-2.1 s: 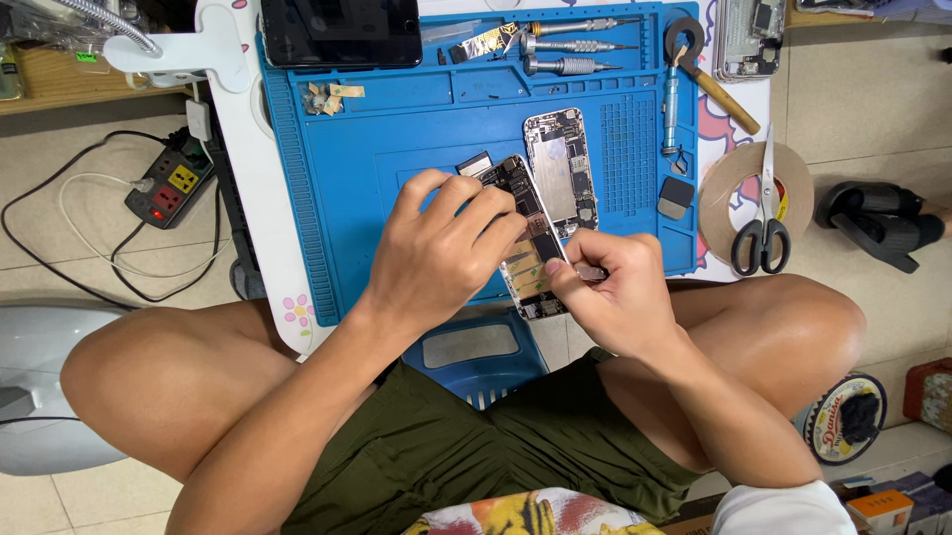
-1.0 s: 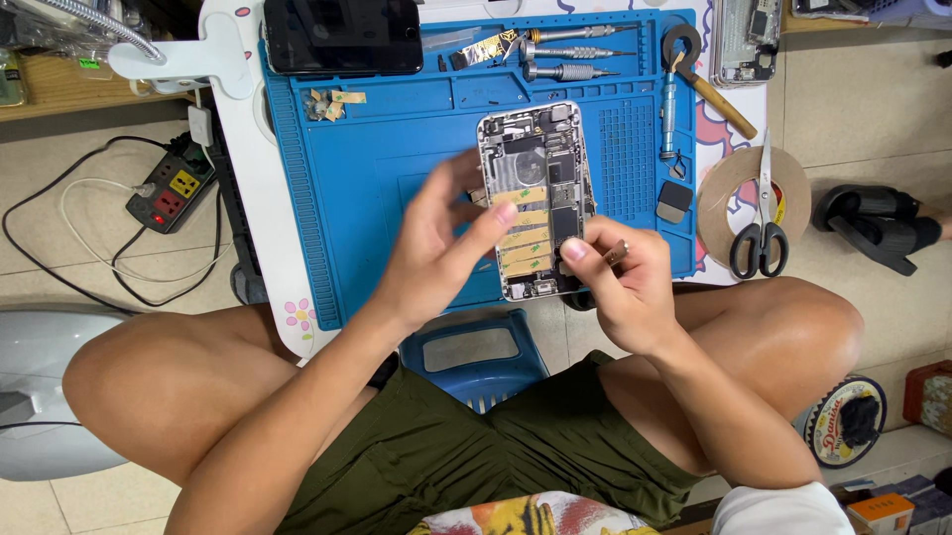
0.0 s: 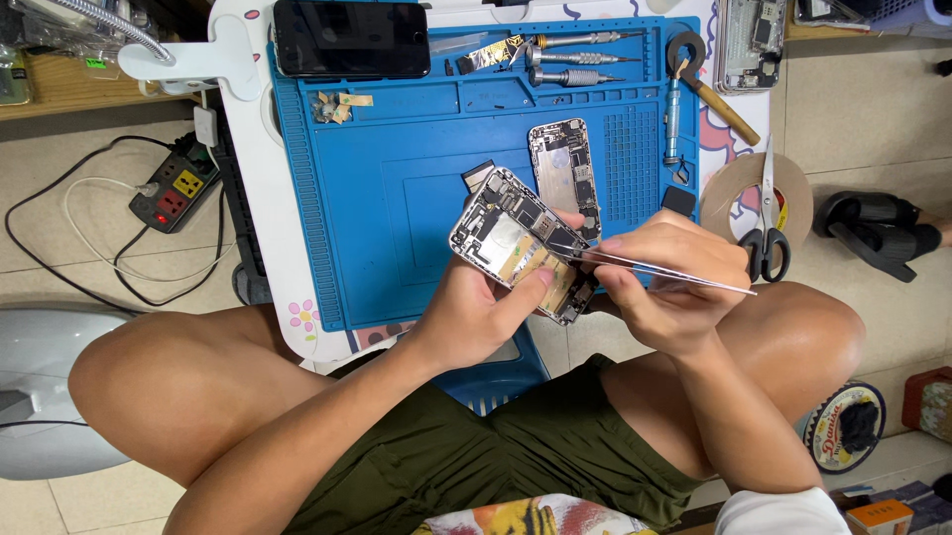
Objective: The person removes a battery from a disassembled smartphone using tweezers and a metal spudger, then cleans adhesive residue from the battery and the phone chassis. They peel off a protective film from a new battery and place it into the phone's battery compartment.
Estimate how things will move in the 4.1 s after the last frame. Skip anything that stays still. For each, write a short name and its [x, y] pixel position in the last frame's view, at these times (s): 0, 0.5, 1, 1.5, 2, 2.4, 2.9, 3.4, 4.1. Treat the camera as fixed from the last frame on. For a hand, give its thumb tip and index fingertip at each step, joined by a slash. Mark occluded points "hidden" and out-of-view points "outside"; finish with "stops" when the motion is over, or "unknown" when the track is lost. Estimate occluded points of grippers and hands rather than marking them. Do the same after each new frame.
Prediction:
open silver phone chassis with tan adhesive strips: [524, 245] [528, 256] [527, 257] [530, 260] [531, 261] [529, 250] [533, 261] [563, 329] [549, 302]
curved metal tweezers: [654, 269] [621, 296] [619, 292] [637, 272] [638, 264] [647, 267] [711, 199] [553, 121] [499, 96]
tan adhesive backing strip: [515, 259] [520, 270] [518, 271] [519, 273] [520, 274] [534, 272] [587, 196] [459, 122] [377, 104]
left hand: [550, 273]/[558, 222] [554, 289]/[563, 234] [553, 291]/[561, 232] [557, 294]/[556, 232] [550, 291]/[546, 221] [551, 289]/[542, 215] [554, 277]/[563, 250] [573, 355]/[586, 294] [553, 320]/[553, 282]
right hand: [589, 264]/[598, 251] [575, 269]/[577, 268] [572, 269]/[572, 269] [582, 257]/[581, 267] [585, 255]/[588, 267] [589, 267]/[592, 279] [670, 192]/[662, 212] [512, 112]/[509, 130] [462, 80]/[467, 101]

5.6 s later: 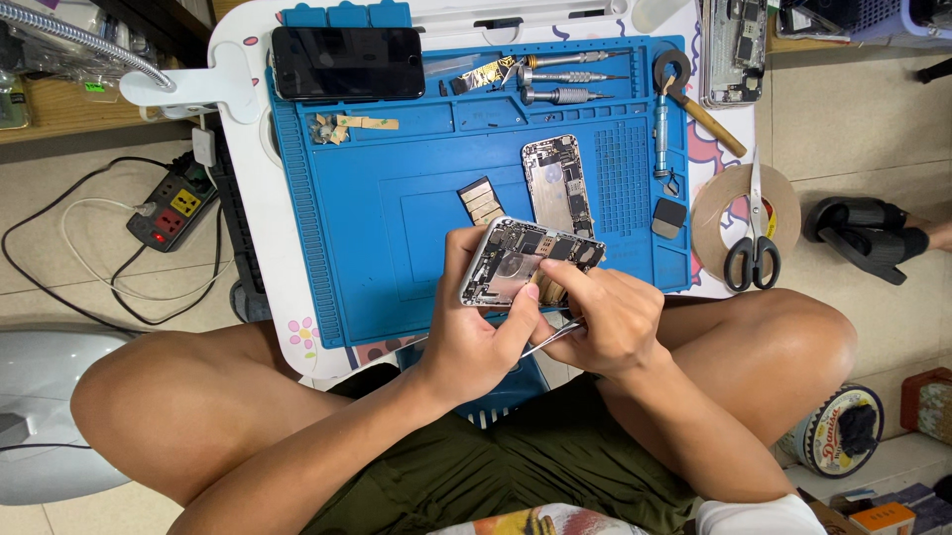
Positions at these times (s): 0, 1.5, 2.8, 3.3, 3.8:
left hand: [527, 285]/[506, 232] [535, 303]/[505, 248] [540, 309]/[511, 250] stops
right hand: [529, 300]/[541, 260] [520, 324]/[551, 270] [529, 337]/[554, 275] [526, 331]/[557, 282] [529, 341]/[556, 279]

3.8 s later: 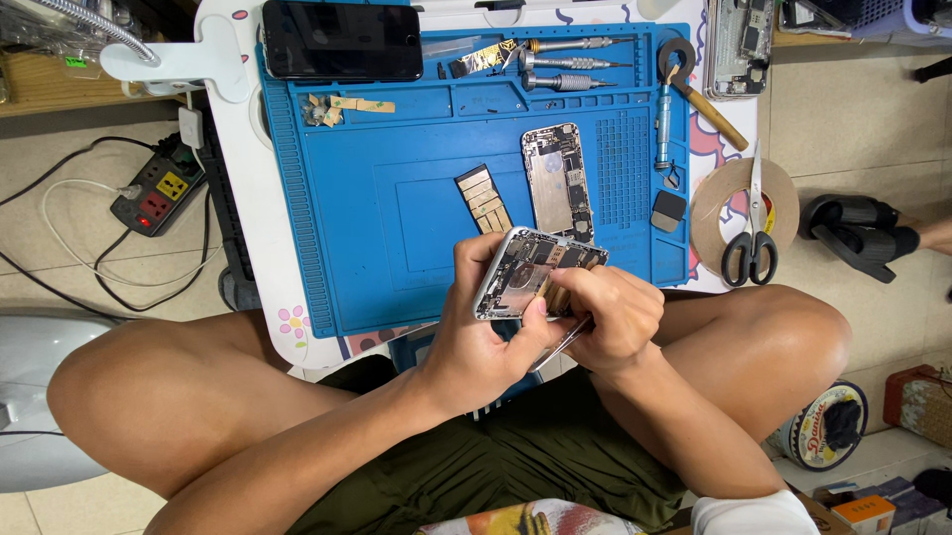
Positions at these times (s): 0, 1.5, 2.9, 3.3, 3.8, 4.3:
open silver phone chassis with tan adhesive strips: [538, 275] [510, 241] [512, 252] stops
curved metal tweezers: [565, 339] [717, 275] [609, 295] [622, 273] [624, 262] [624, 279]
left hand: [544, 304]/[514, 241] [512, 268]/[483, 202] [520, 267]/[491, 212] stops
right hand: [527, 334]/[555, 272] [709, 275]/[642, 242] [566, 278]/[563, 278] [571, 263]/[568, 264] [574, 260]/[569, 263] [571, 270]/[570, 268]

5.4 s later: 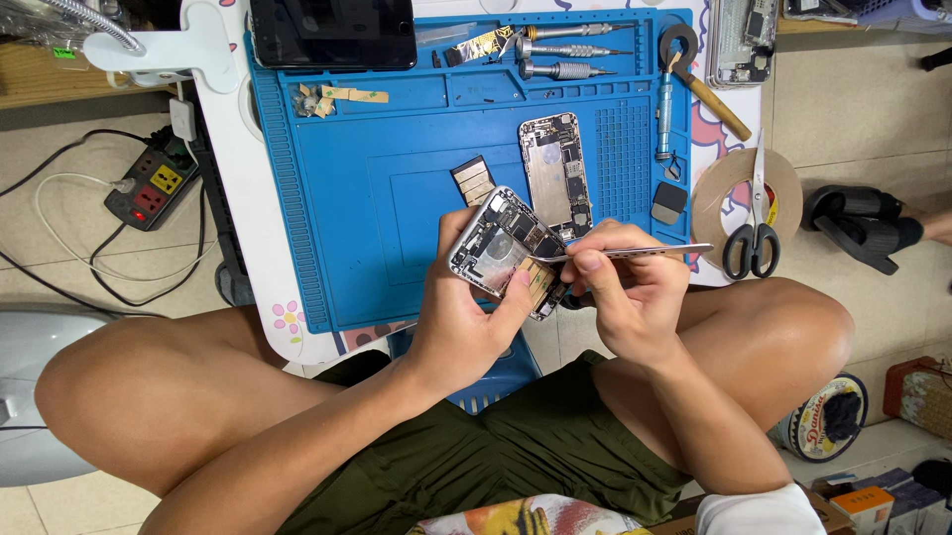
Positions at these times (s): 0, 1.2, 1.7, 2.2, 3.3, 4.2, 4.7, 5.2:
open silver phone chassis with tan adhesive strips: [513, 254] [523, 262] [519, 259] [521, 260] [526, 269] [523, 260] [538, 266] [543, 278]
curved metal tweezers: [625, 251] [640, 259] [629, 284] [630, 280] [627, 250] [552, 310] stops
left hand: [524, 270]/[501, 215] [526, 276]/[511, 220] [526, 275]/[507, 220] [528, 276]/[509, 220] [533, 285]/[520, 228] [517, 281]/[513, 228] [528, 296]/[537, 237] [535, 305]/[541, 249]
right hand: [581, 250]/[568, 255] [594, 249]/[574, 263] [580, 277]/[569, 271] [583, 272]/[571, 268] [589, 249]/[574, 271] [547, 255]/[535, 262] [558, 257]/[543, 262] [576, 261]/[563, 258]

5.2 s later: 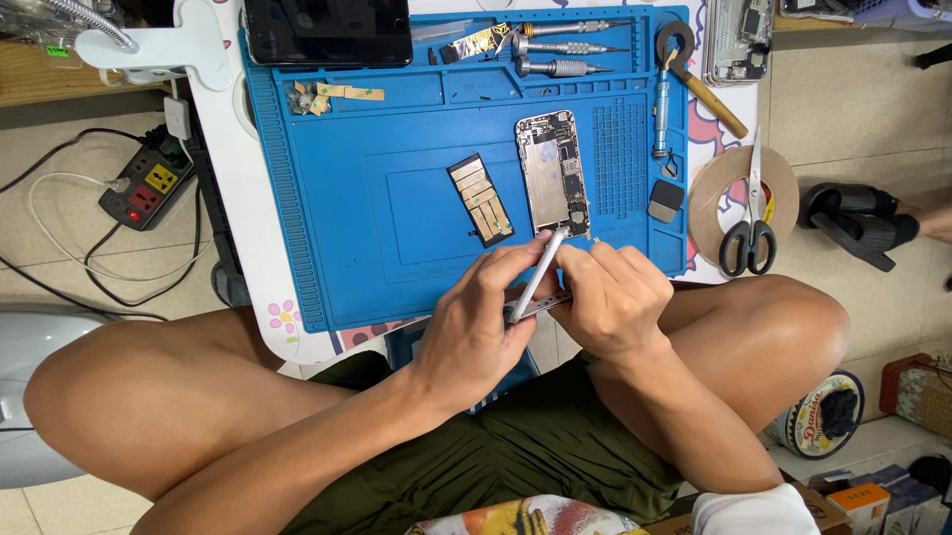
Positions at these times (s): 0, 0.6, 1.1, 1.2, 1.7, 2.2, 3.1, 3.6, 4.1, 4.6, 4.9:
open silver phone chassis with tan adhesive strips: [540, 276] [530, 265] [504, 248] [502, 240] [506, 244] [523, 264] stops
curved metal tweezers: [546, 303] [617, 302] [659, 223] [636, 209] [608, 233] [591, 256] [566, 272] [567, 275] [553, 270] stops
left hand: [532, 303]/[537, 247] [563, 320]/[519, 197] [552, 295]/[496, 186] [551, 291]/[491, 181] [553, 299]/[496, 185] [559, 317]/[531, 206] [554, 324]/[546, 209] stops
right hand: [573, 258]/[560, 256] [584, 263]/[578, 255] [678, 226]/[645, 208] [674, 245]/[636, 188] [597, 222]/[595, 201] [584, 253]/[572, 242] [556, 274]/[558, 263] [555, 273]/[557, 267] stops

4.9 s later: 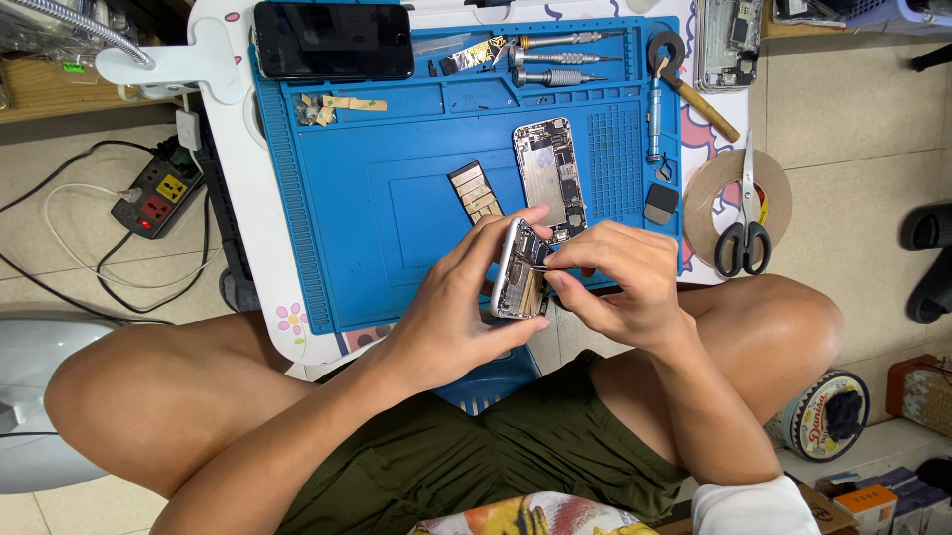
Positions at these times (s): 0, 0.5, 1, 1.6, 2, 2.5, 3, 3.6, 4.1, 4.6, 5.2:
curved metal tweezers: [550, 269] [546, 271] [547, 274] [574, 252] [560, 264] [549, 266] stops
right hand: [549, 268]/[554, 265] [548, 269]/[551, 268] [546, 271]/[551, 273] [583, 251]/[565, 250] [556, 259]/[549, 249] [546, 265]/[546, 257] [542, 264]/[543, 255] [537, 265]/[536, 258] [536, 263]/[537, 259] [539, 262]/[541, 264] [542, 263]/[545, 266]

